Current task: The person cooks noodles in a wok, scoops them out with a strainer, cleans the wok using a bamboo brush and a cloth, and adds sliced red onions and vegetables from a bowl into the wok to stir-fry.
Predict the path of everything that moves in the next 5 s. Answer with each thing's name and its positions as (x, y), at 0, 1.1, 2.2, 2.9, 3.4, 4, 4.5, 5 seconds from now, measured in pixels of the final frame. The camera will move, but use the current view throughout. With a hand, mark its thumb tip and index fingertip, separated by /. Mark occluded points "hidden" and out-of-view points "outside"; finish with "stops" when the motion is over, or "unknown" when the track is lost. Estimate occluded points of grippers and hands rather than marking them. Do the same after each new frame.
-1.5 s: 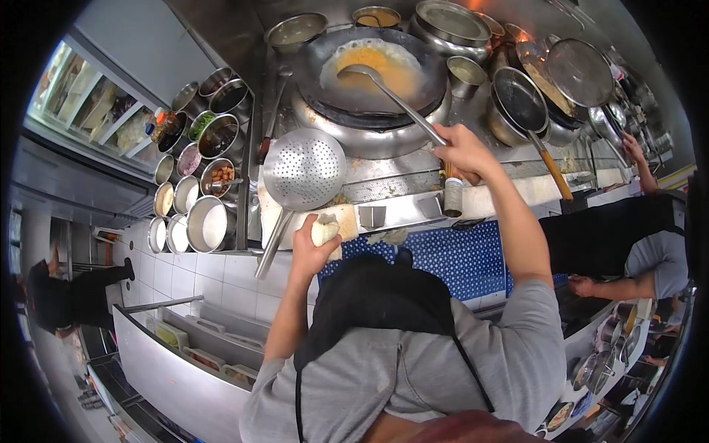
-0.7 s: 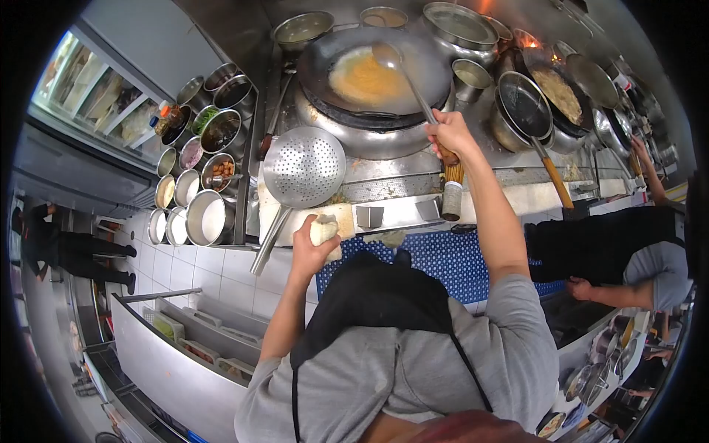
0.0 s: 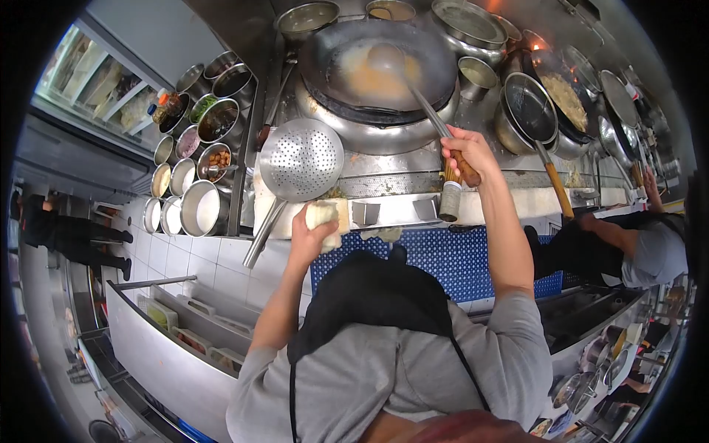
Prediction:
long steel ladle with wooden grip: (423, 104) (433, 124) (473, 163) (421, 142) (400, 139) (410, 143) (380, 167) (375, 179)
large black wok: (378, 69) (379, 71) (371, 107) (386, 103) stops
folded white cloth: (322, 220) (375, 111) (381, 184) (377, 195) (374, 197) (367, 197) (364, 198) (360, 199)
yellow noodles: (379, 75) (373, 79) (338, 129) (341, 126) (345, 128) (345, 128) (332, 130) (324, 136)
left hand: (334, 223)/(330, 212) (372, 98)/(376, 99) (378, 172)/(381, 171) (378, 184)/(381, 183) (377, 185)/(380, 186) (368, 186)/(372, 188) (365, 186)/(368, 187) (360, 188)/(363, 188)
right hand: (444, 142)/(441, 127) (442, 196)/(451, 171) (460, 245)/(480, 217) (437, 216)/(452, 185) (421, 210)/(433, 178) (421, 219)/(435, 188) (407, 235)/(417, 201) (400, 256)/(414, 223)

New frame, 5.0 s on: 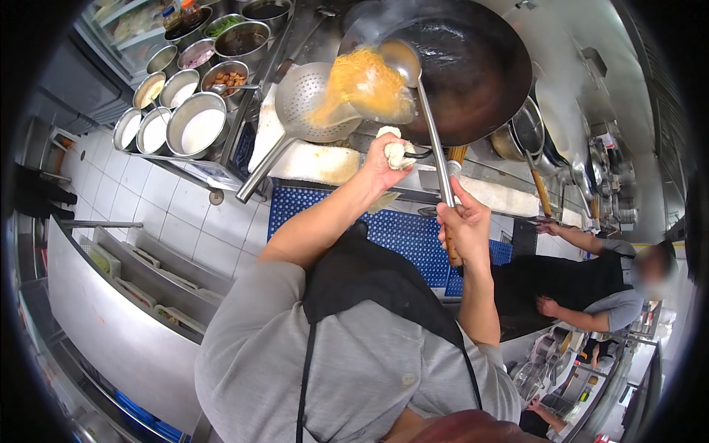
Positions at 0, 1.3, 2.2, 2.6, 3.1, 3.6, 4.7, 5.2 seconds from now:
long steel ladle with wooden grip: (431, 131) (413, 118) (455, 102) (527, 73) (520, 48) (519, 40) (470, 71) (487, 72)
large black wok: (435, 73) (431, 72) (423, 61) (413, 44) stops
perforated steel strainer: (316, 103) (316, 103) (316, 103) (316, 103) (316, 103) (317, 109) (414, 30) (430, 20)
folded white cloth: (394, 150) (372, 158) (398, 119) (404, 81) (404, 84) (277, 181) (404, 64) (426, 76)
yellow noodles: (363, 83) (316, 113) (316, 113) (316, 113) (316, 113) (315, 116) (413, 38) (439, 17)
left hand: (398, 138)/(399, 140) (375, 149)/(384, 151) (405, 109)/(404, 112) (407, 69)/(408, 72) (411, 72)/(404, 75) (294, 178)/(272, 173) (415, 58)/(408, 61) (439, 76)/(433, 74)
right hand: (443, 205)/(453, 179) (420, 189)/(432, 162) (442, 180)/(457, 151) (519, 106)/(524, 95) (512, 55)/(509, 59) (536, 55)/(520, 46) (475, 108)/(469, 95) (483, 127)/(494, 107)

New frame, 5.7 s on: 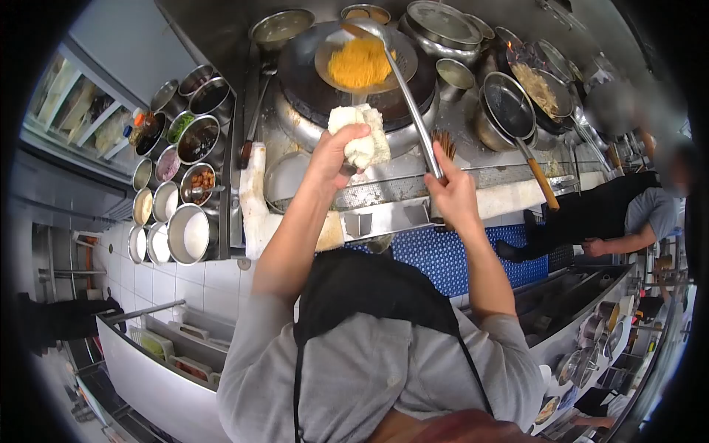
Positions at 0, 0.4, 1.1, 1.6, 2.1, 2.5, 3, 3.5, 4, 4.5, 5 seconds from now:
long steel ladle with wooden grip: (409, 100) (451, 115) (444, 123) (419, 89) (417, 92) (414, 83) (432, 122) (429, 140) (405, 113) (395, 101) (400, 118)
perforated steel strainer: (364, 61) (361, 42) (452, 18) (453, 18) (448, 19) (443, 17) (443, 12) (406, 6) (335, 62) (347, 66) (350, 66)
folded white cloth: (360, 134) (368, 100) (463, 34) (467, 37) (463, 35) (459, 35) (454, 26) (399, 20) (315, 118) (323, 135) (336, 160)
yellow noodles: (360, 63) (358, 46) (447, 19) (454, 22) (450, 21) (444, 19) (443, 14) (419, 12) (335, 69) (347, 74) (344, 71)
left hand: (365, 129)/(369, 127) (374, 89)/(375, 89) (467, 28)/(465, 31) (471, 31)/(468, 36) (468, 30)/(466, 33) (465, 30)/(461, 33) (460, 23)/(457, 25) (405, 10)/(407, 14) (325, 117)/(325, 115) (329, 129)/(332, 125) (345, 156)/(344, 151)
right hand: (431, 177)/(438, 145) (459, 187)/(469, 162) (468, 172)/(464, 144) (466, 171)/(463, 145) (467, 172)/(462, 147) (470, 170)/(464, 148) (458, 179)/(458, 153) (428, 201)/(440, 177) (406, 188)/(420, 158) (400, 182)/(418, 148) (418, 179)/(423, 146)

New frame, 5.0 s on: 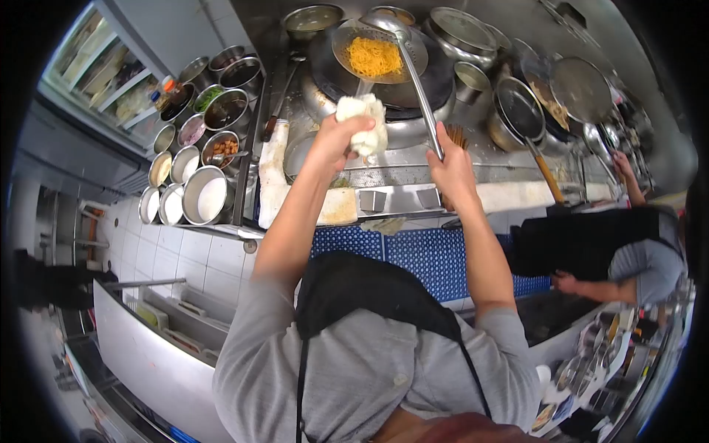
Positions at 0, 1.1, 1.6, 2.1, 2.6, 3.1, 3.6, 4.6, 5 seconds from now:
long steel ladle with wooden grip: (421, 97) (338, 200) (325, 187) (323, 197) (336, 189) (334, 173) (342, 188) (311, 181) (333, 178)
perforated steel strainer: (379, 52) (286, 168) (281, 174) (288, 167) (287, 164) (283, 166) (289, 166) (279, 163) (270, 164)
folded white cloth: (363, 124) (292, 241) (280, 243) (291, 243) (289, 240) (279, 245) (288, 237) (277, 239) (271, 241)
yellow noodles: (373, 56) (290, 175) (283, 182) (288, 171) (286, 169) (277, 171) (293, 175) (280, 167) (267, 167)
left hand: (372, 121)/(370, 118) (295, 235)/(301, 233) (285, 241)/(290, 236) (294, 238)/(302, 233) (291, 235)/(298, 229) (281, 245)/(289, 233) (289, 238)/(296, 229) (277, 235)/(291, 226) (274, 238)/(281, 231)
right hand: (434, 153)/(441, 124) (351, 250)/(352, 248) (339, 256)/(349, 230) (335, 256)/(340, 238) (350, 257)/(357, 233) (344, 243)/(349, 219) (350, 249)/(356, 229) (339, 252)/(348, 226) (350, 249)/(363, 226)

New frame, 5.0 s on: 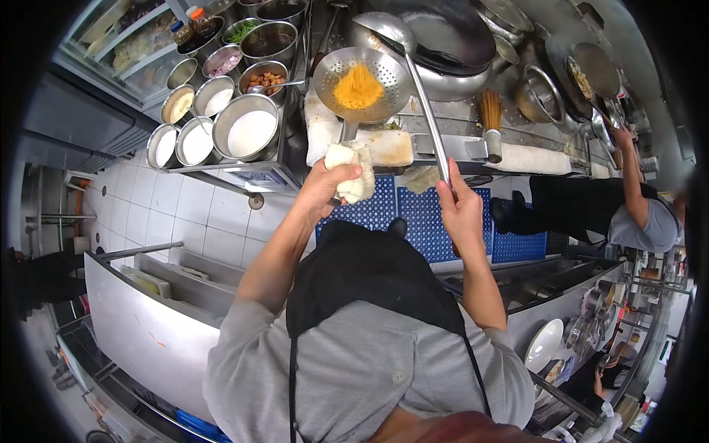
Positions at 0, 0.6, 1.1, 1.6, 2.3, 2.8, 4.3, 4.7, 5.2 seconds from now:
long steel ladle with wooden grip: (427, 111) (457, 101) (417, 160) (511, 194) (441, 149) (438, 116) (548, 249) (580, 309) (586, 351)
perforated steel strainer: (361, 85) (374, 53) (371, 91) (369, 94) (372, 91) (381, 62) (378, 96) stops
folded white cloth: (351, 171) (370, 179) (345, 173) (343, 165) (353, 175) (365, 172) (401, 141) (503, 231) (520, 288)
yellow noodles: (358, 87) (383, 44) (435, 93) (622, 180) (465, 87) (404, 68) (643, 276) (640, 342) (633, 361)
left hand: (360, 166)/(362, 161) (385, 181)/(379, 160) (354, 170)/(358, 161) (369, 165)/(364, 157) (371, 172)/(370, 162) (379, 175)/(378, 160) (428, 158)/(428, 138) (529, 256)/(526, 245) (532, 348)/(539, 347)
right hand: (441, 182)/(451, 161) (460, 180)/(467, 157) (447, 203)/(418, 200) (523, 254)/(502, 243) (450, 200)/(437, 197) (455, 189)/(468, 165) (538, 288)/(531, 271) (562, 331)/(566, 316) (571, 364)/(577, 347)

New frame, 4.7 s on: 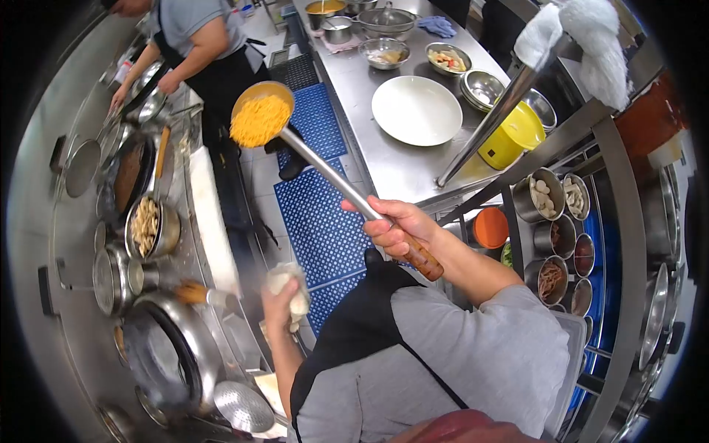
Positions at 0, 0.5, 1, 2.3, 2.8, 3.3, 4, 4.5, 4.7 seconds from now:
long steel ladle with wooden grip: (327, 172) (401, 78) (433, 36) (412, 53) (361, 54) (370, 61) (300, 162) (206, 273) (183, 294)
folded white cloth: (288, 290) (342, 226) (397, 163) stops
yellow noodles: (260, 120) outside outside (348, 9) (301, 1) (316, 35) (291, 64) stops
small steel bowl: (484, 89) (484, 89) (484, 88) (304, 46) (320, 42) (321, 38) (290, 64) stops
left hand: (294, 280)/(288, 269) (420, 171)/(417, 151) (471, 89)/(470, 84) (313, 58)/(313, 57) (321, 63)/(314, 66) (329, 63)/(325, 65) (309, 227)/(309, 222) (289, 334)/(287, 331) (273, 388)/(267, 386)
right hand: (374, 197)/(347, 204) (431, 113)/(399, 107) (451, 62)/(425, 54) (445, 84)/(418, 83) (377, 73)/(370, 80) (376, 94)/(379, 89) (360, 182)/(342, 190) (241, 274)/(228, 272) (218, 298)/(206, 291)

